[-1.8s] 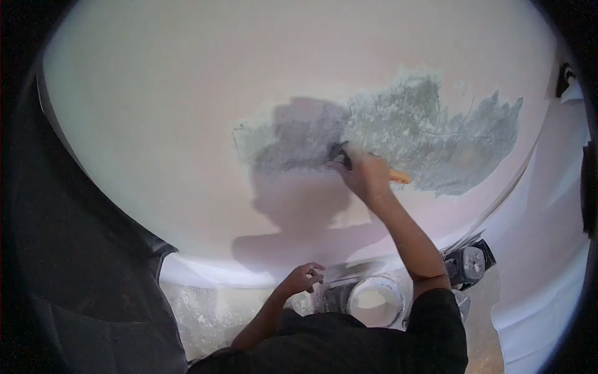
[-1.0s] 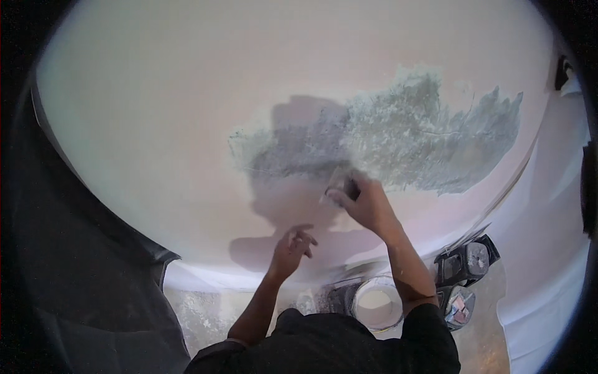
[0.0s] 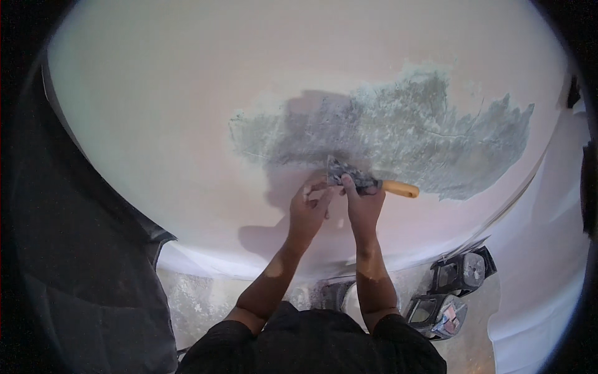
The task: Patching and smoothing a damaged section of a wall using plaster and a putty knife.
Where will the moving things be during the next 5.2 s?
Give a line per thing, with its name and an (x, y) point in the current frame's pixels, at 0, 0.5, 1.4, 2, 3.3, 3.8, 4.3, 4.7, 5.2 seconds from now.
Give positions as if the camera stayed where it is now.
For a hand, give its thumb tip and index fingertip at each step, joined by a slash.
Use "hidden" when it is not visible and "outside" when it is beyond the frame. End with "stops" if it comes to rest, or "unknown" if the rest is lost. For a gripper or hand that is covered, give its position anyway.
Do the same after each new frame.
putty knife with wooden handle: (372, 183) (369, 169) (360, 175) (365, 174) (335, 177) (312, 240) (319, 288) (301, 323) (292, 338)
left hand: (329, 187)/(329, 185) (299, 271)/(297, 268) (294, 264)/(293, 260) (292, 221)/(294, 215) (272, 199)/(269, 190) (285, 236)/(285, 234) (298, 274)/(291, 274) (276, 305)/(272, 304) (283, 333)/(285, 335)
right hand: (345, 177)/(346, 177) (340, 164)/(344, 166) (334, 171)/(335, 173) (338, 165)/(338, 172) (313, 174)/(313, 180) (303, 244)/(304, 237) (316, 303)/(316, 300) (296, 334)/(299, 333) (285, 354)/(293, 356)

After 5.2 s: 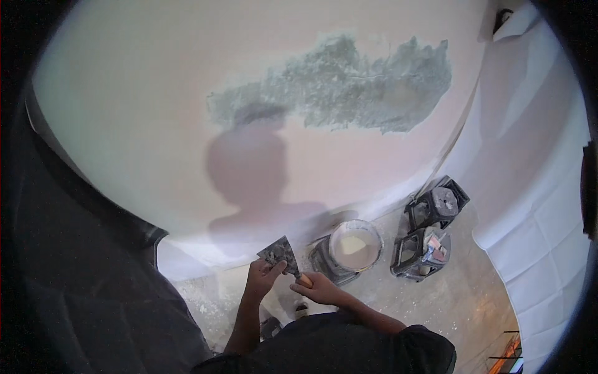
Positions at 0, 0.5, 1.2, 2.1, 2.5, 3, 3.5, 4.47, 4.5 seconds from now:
putty knife with wooden handle: (292, 267) (384, 245) (452, 213) (435, 212) (426, 220) (430, 226) (436, 214) (426, 108) (426, 105)
left hand: (282, 261)/(285, 265) (381, 241)/(376, 240) (454, 208)/(448, 215) (441, 211)/(435, 215) (433, 216)/(426, 224) (436, 226)/(430, 231) (439, 220)/(435, 226) (426, 115)/(427, 118) (425, 112)/(427, 115)
right hand: (291, 286)/(299, 289) (385, 260)/(384, 261) (455, 214)/(451, 228) (440, 210)/(433, 229) (431, 227)/(424, 241) (432, 222)/(427, 230) (442, 202)/(438, 215) (426, 104)/(422, 109) (426, 100)/(422, 106)

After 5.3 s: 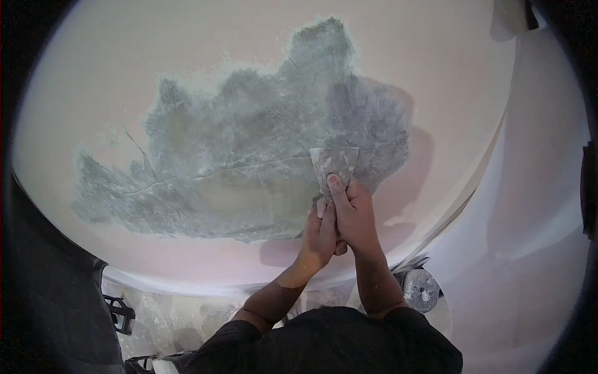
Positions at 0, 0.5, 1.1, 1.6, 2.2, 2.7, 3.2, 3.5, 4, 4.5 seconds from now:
putty knife with wooden handle: (333, 191) (314, 240) (303, 254) (306, 223) (308, 212) (307, 261) (294, 262) (279, 234) (281, 246) (275, 237)
left hand: (331, 200)/(338, 209) (315, 249)/(318, 246) (305, 261)/(306, 256) (308, 238)/(313, 236) (310, 224)/(312, 217) (297, 266)/(313, 275) (298, 272)/(303, 273) (284, 250)/(284, 245) (291, 272)/(276, 255) (278, 250)/(285, 249)
right hand: (334, 177)/(327, 190) (309, 229)/(312, 234) (299, 247)/(300, 252) (303, 219)/(302, 227) (305, 208)/(305, 216) (303, 255)/(304, 260) (288, 255)/(290, 259) (271, 231)/(275, 239) (272, 241)/(275, 245) (268, 229)/(272, 243)

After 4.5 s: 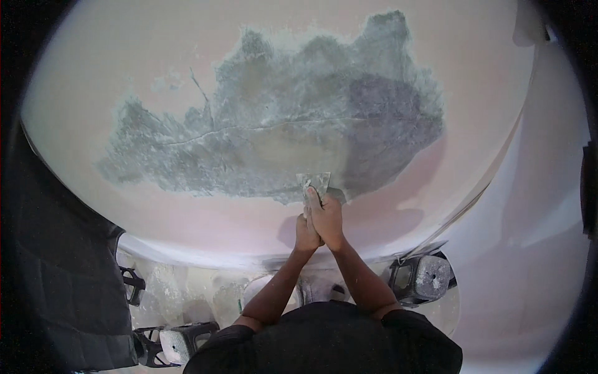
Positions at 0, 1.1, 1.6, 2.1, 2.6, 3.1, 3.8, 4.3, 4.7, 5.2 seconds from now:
putty knife with wooden handle: (313, 200) (331, 246) (293, 284) (315, 286) (306, 270) (286, 242) (277, 221) (283, 223) stops
left hand: (317, 211)/(320, 213) (321, 260)/(327, 271) (290, 273)/(293, 274) (255, 252)/(270, 262) (313, 263)/(320, 270) (287, 226)/(292, 237) (276, 211)/(282, 213) (292, 226)/(285, 207) (291, 220)/(281, 204) (287, 211)/(290, 207)
right hand: (308, 191)/(309, 206) (328, 242)/(325, 242) (296, 289)/(297, 296) (315, 290)/(312, 299) (307, 270)/(302, 273) (299, 274)/(301, 270) (278, 211)/(277, 214) (284, 214)/(284, 216) (282, 209)/(282, 212) (283, 209)/(284, 210)

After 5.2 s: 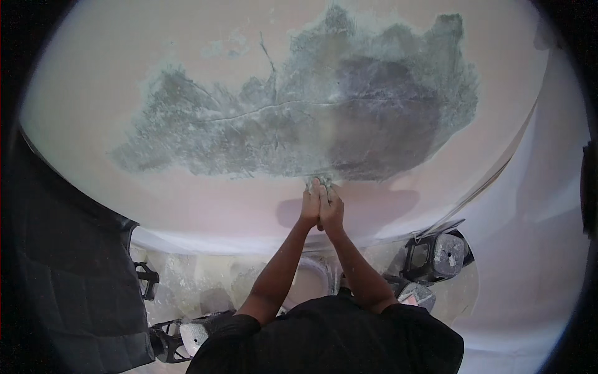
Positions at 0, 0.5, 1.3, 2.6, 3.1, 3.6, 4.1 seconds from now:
putty knife with wooden handle: (320, 199) (319, 199) (323, 250) (334, 191) (339, 213) (344, 207) (348, 208)
left hand: (325, 190)/(324, 187) (321, 187)/(324, 187) (322, 238)/(332, 245) (333, 204)/(336, 209) (335, 218)/(342, 224) (342, 218)/(348, 226) (343, 218)/(346, 220)
right hand: (322, 188)/(320, 189) (323, 189)/(321, 192) (322, 258)/(318, 259) (319, 217)/(324, 222) (338, 211)/(335, 206) (344, 198)/(341, 204) (347, 197)/(347, 202)

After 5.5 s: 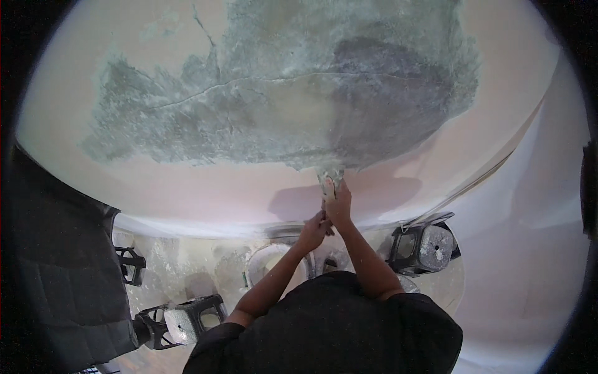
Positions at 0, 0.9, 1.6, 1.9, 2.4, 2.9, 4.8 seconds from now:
putty knife with wooden handle: (329, 195) (326, 198) (326, 196) (324, 198) (321, 195) (294, 193) (238, 124)
left hand: (330, 220)/(331, 217) (326, 225)/(327, 222) (326, 222)/(327, 221) (324, 225)/(325, 225) (319, 223)/(321, 221) (303, 223)/(303, 220) (230, 143)/(245, 153)
right hand: (326, 181)/(328, 182) (326, 184)/(325, 189) (326, 183)/(325, 190) (323, 185)/(323, 189) (319, 182)/(319, 189) (288, 182)/(287, 185) (229, 80)/(239, 96)

